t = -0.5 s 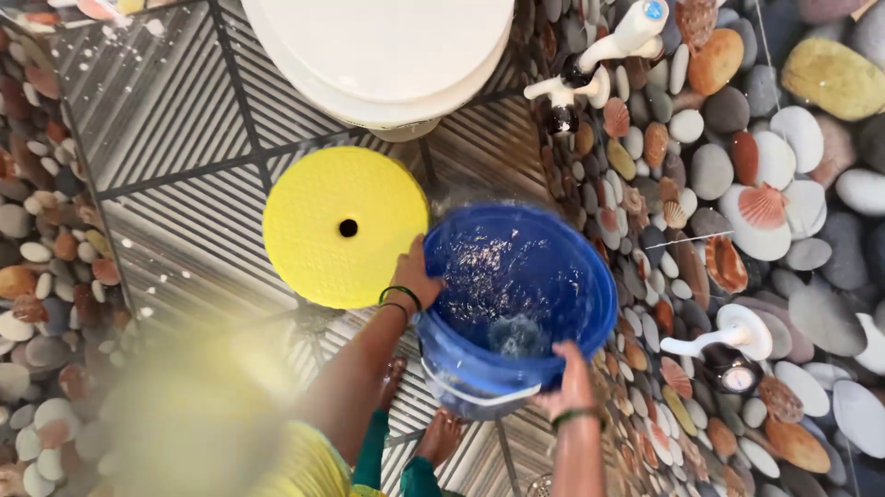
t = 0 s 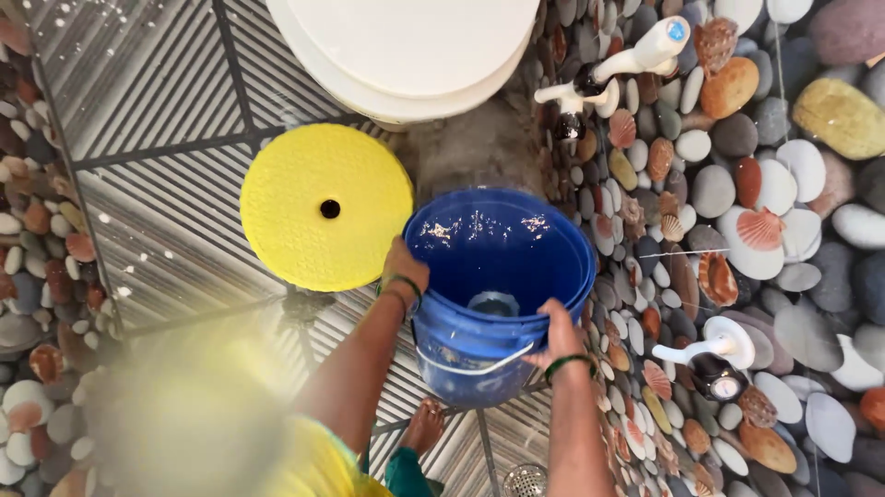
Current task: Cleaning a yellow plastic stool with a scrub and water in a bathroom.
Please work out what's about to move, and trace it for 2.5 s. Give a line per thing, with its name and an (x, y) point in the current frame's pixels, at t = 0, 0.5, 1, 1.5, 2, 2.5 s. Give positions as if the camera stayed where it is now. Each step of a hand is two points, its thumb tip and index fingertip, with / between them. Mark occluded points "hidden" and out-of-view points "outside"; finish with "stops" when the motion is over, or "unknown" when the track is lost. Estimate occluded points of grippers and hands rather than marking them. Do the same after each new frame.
blue plastic bucket: (498, 287) (514, 366) (503, 399) (481, 398) (382, 392) (339, 392)
left hand: (417, 261)/(406, 244) (425, 379)/(401, 339) (405, 409)/(390, 379) (373, 429)/(366, 404) (334, 444)/(308, 428) (308, 438)/(312, 443)
right hand: (542, 305)/(536, 311) (557, 420)/(549, 411) (557, 465)/(556, 442) (544, 471)/(540, 446) (395, 469)/(432, 433) (316, 398)/(381, 359)

